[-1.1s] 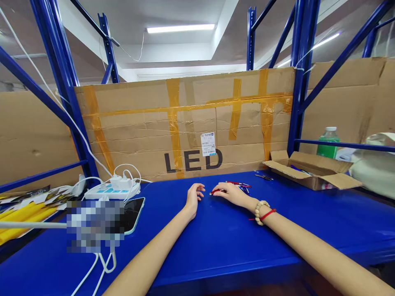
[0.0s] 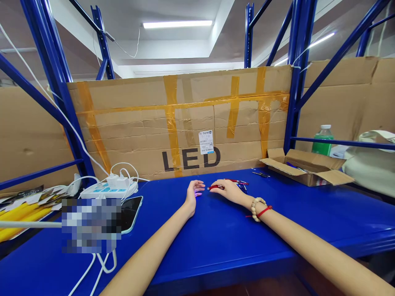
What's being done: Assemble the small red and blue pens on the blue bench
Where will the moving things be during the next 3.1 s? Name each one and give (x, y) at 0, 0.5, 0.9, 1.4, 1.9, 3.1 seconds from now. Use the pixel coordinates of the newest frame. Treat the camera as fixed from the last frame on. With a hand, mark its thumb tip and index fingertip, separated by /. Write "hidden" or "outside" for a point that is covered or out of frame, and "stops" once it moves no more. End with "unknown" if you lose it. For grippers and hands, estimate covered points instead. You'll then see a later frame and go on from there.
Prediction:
small red pen with light: (216, 187) (216, 188) (214, 187) (216, 182) (218, 184) (229, 186)
right hand: (210, 189)/(209, 189) (209, 190)/(209, 190) (211, 185)/(209, 190) (215, 177)/(216, 188) (211, 183)/(214, 190) (227, 189)/(230, 186)

